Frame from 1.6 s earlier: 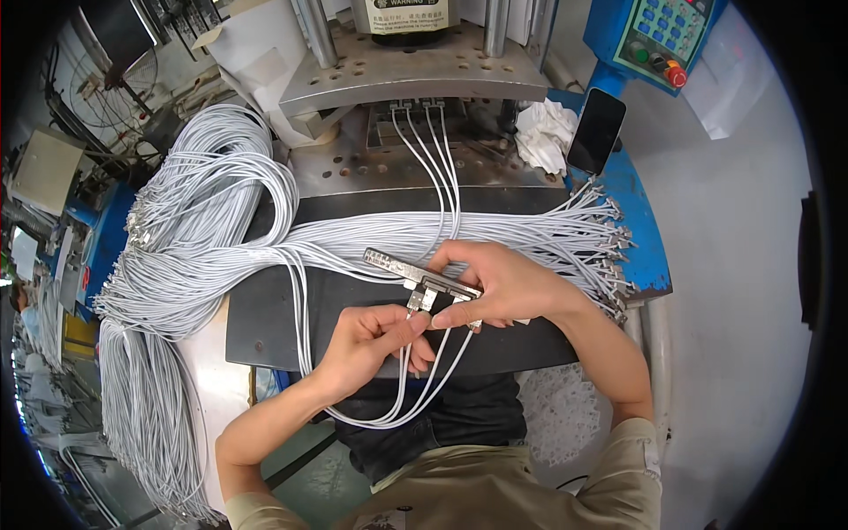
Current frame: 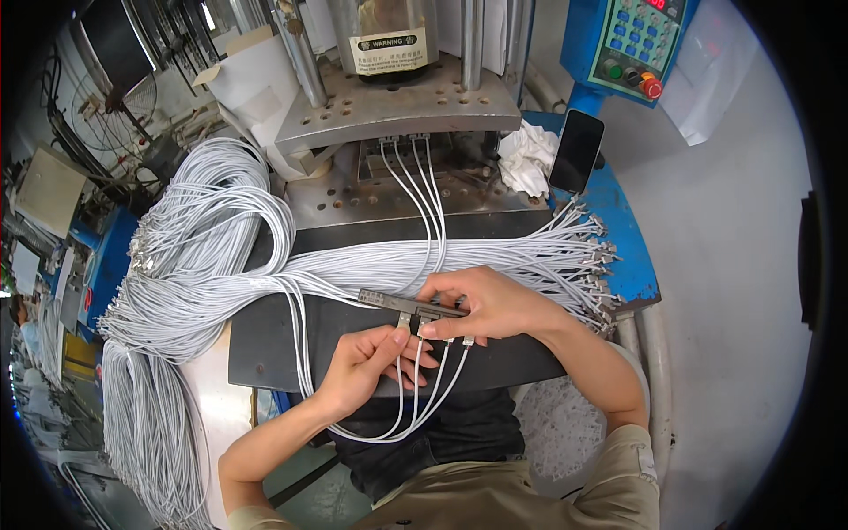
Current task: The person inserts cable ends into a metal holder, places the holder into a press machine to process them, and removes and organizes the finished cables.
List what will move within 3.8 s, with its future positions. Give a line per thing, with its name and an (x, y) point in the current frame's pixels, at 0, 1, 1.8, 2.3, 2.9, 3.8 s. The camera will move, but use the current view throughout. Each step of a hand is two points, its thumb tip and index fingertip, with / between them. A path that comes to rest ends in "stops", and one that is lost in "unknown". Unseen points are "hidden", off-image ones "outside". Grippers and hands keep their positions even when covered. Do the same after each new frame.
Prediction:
bunch of four white cables: (371, 439) (448, 351) hidden hidden hidden hidden
left hand: (399, 330)/(424, 348) (444, 342)/(446, 346) (457, 342)/(462, 343) (463, 342)/(468, 344) (448, 348)/(456, 349) (439, 349)/(446, 348)

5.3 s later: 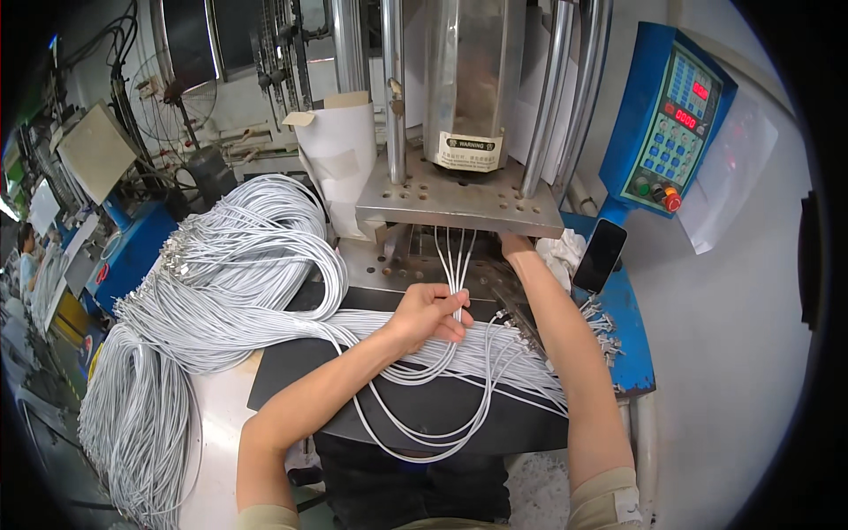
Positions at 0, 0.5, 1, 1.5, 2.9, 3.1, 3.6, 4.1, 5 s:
metal holder bar: (525, 329) (525, 329) (536, 322) (545, 294) (486, 241) hidden hidden hidden hidden
bunch of four white cables: (417, 449) (417, 449) (424, 451) (455, 396) (423, 379) (457, 355) stops
bunch of four white cables: (437, 362) (411, 414) (312, 254) (321, 239) hidden hidden hidden hidden hidden
left hand: (472, 291)/(473, 306) (414, 390)/(408, 402) (306, 247)/(311, 281) (515, 384)/(500, 368) (508, 528)/(523, 493) (512, 518)/(520, 490) (392, 463)/(388, 464) (373, 441)/(377, 446) (369, 436)/(372, 447)
right hand: (514, 193)/(509, 189) (465, 262)/(493, 260) (545, 335)/(559, 323) (562, 289)/(563, 307) (495, 254)/(480, 228) (520, 263)/(512, 237) (553, 470)/(585, 414) (571, 431)/(587, 410) (576, 428)/(585, 411)

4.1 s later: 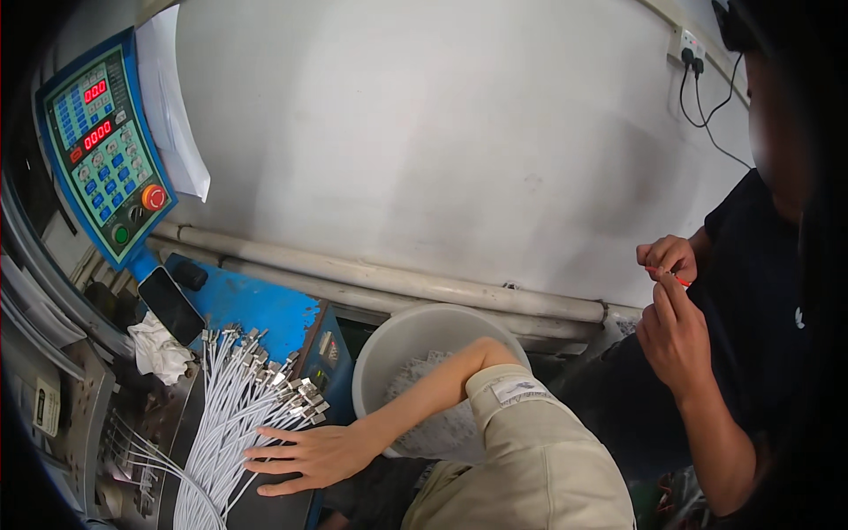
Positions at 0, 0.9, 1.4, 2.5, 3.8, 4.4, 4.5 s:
bunch of four white cables: (205, 501) (205, 501) (205, 501) (205, 501) outside outside outside
right hand: (302, 483)/(266, 488) (299, 477)/(270, 482) (281, 492)/(244, 500) (316, 529)/outside outside outside outside/(170, 523)

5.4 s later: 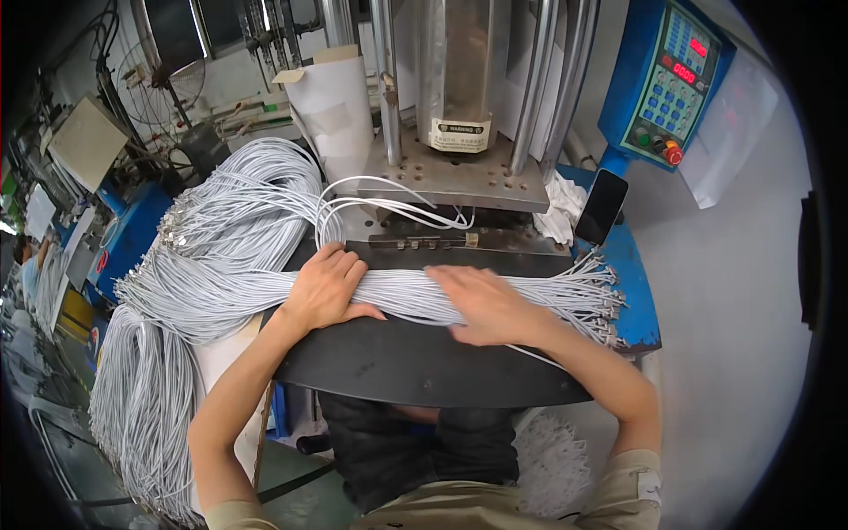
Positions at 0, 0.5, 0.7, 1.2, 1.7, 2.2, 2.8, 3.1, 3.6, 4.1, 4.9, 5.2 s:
metal holder bar: (428, 242) (428, 242) (428, 242) (428, 242) (428, 242) (428, 242) (428, 242) (434, 243) (520, 290) (450, 292) (440, 315) (469, 293)
bunch of four white cables: (360, 196) (361, 186) (360, 187) (360, 204) (416, 311) stops
bunch of four white cables: hidden hidden (399, 261) (438, 255) (478, 250) (460, 255) (375, 436) (372, 435) (370, 427) (372, 424) stops
left hand: (382, 313)/(360, 269) (369, 274)/(361, 262) (365, 269)/(360, 261) (363, 273)/(355, 263) (368, 275)/(364, 266) (372, 276)/(358, 252) (463, 352)/(470, 359) (442, 340)/(445, 341) (435, 336)/(434, 340) (440, 337)/(442, 340) (439, 336)/(444, 344) (438, 334)/(444, 350)
right hand: (462, 329)/(445, 271) (557, 307)/(549, 269) (447, 296)/(448, 255) (534, 279)/(536, 262) (601, 273)/(603, 265) (609, 267)/(608, 251) (496, 311)/(480, 281) (485, 254)/(484, 235) (513, 300)/(516, 290) (449, 291)/(446, 308) (447, 298)/(445, 321) (458, 315)/(467, 301)

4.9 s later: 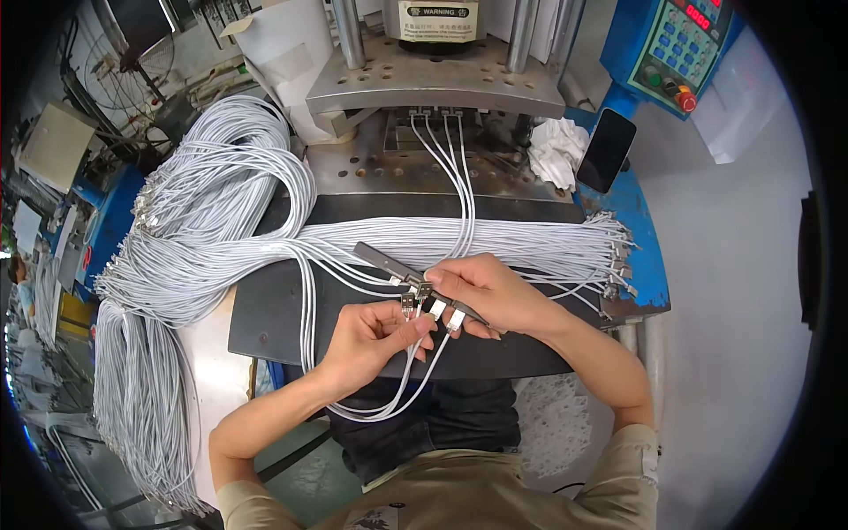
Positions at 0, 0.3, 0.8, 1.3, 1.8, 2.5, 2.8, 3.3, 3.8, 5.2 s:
metal holder bar: (439, 113) (439, 113) (439, 113) (439, 113) (456, 119) (480, 128) (432, 185) (421, 176) stops
metal holder bar: (428, 290) (463, 263) (451, 283) (469, 300) (518, 217) (536, 229) (536, 229) (529, 223) (505, 160) hidden
bunch of four white cables: (391, 284) (391, 284) (391, 284) (391, 284) (418, 292) (393, 320) (359, 329) (262, 177) (271, 148) hidden
bunch of four white cables: (358, 416) (363, 417) (363, 418) (382, 418) (413, 387) (421, 388) (421, 388) (420, 382) (428, 348) (402, 285)
translucent plastic sprue: hidden hidden hidden hidden hidden hidden (436, 179) (415, 175) stops
left hand: (426, 319)/(433, 327) (424, 316)/(433, 333) (423, 318)/(436, 339) (442, 328)/(452, 343) (473, 187)/(475, 195) (422, 198)/(431, 221) (355, 310)/(354, 336) (260, 162)/(266, 197) (517, 277)/(494, 265) (402, 453)/(400, 434)
right hand: (435, 272)/(433, 298) (448, 295)/(461, 274) (443, 312)/(460, 290) (474, 322)/(481, 296) (535, 217)/(540, 206) (485, 101)/(481, 105) (440, 171)/(479, 171) (537, 226)/(556, 213) (522, 151)/(531, 160) (506, 357)/(491, 293)

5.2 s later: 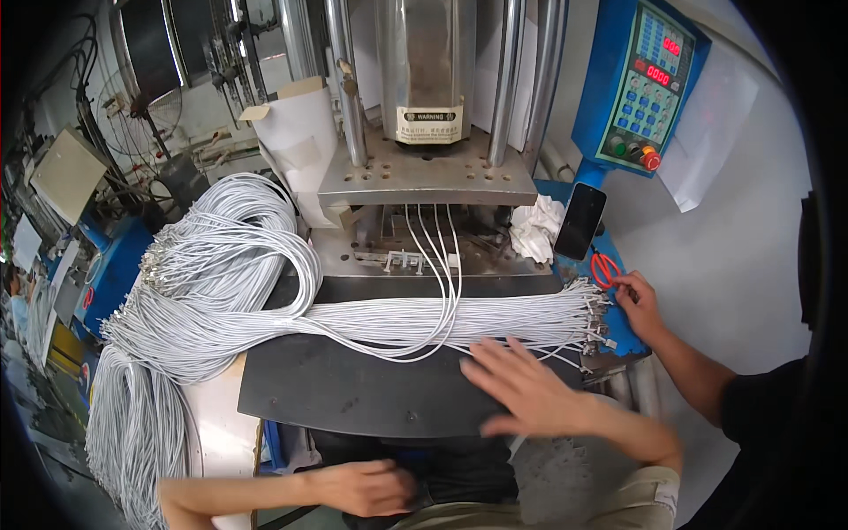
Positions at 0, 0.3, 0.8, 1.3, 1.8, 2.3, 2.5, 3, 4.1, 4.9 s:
bunch of four white cables: (398, 354) (398, 354) (398, 354) (398, 354) (371, 284) (342, 219) (344, 256) (336, 247) (422, 332) (422, 332)
bunch of four white cables: hidden hidden hidden hidden hidden hidden hidden (365, 307) (429, 290) (378, 461)
translucent plastic sprue: (404, 260) (404, 260) (404, 260) (404, 260) (404, 260) (546, 417) hidden hidden hidden hidden
left hand: (404, 494)/(402, 478) (334, 418)/(350, 443) (333, 420)/(352, 448) (423, 481)/(418, 492) (385, 375)/(367, 311) (357, 324)/(351, 302) (352, 312)/(345, 303) (344, 320)/(339, 308) (302, 306)/(278, 298) (453, 385)/(463, 393)
right hand: (489, 406)/(471, 355) (524, 411)/(485, 378) (522, 410)/(484, 380) (497, 374)/(491, 305) (425, 287)/(422, 283) (516, 380)/(500, 365) (423, 333)/(420, 297) (399, 321)/(400, 306) (562, 308)/(566, 295) (485, 371)/(456, 331)

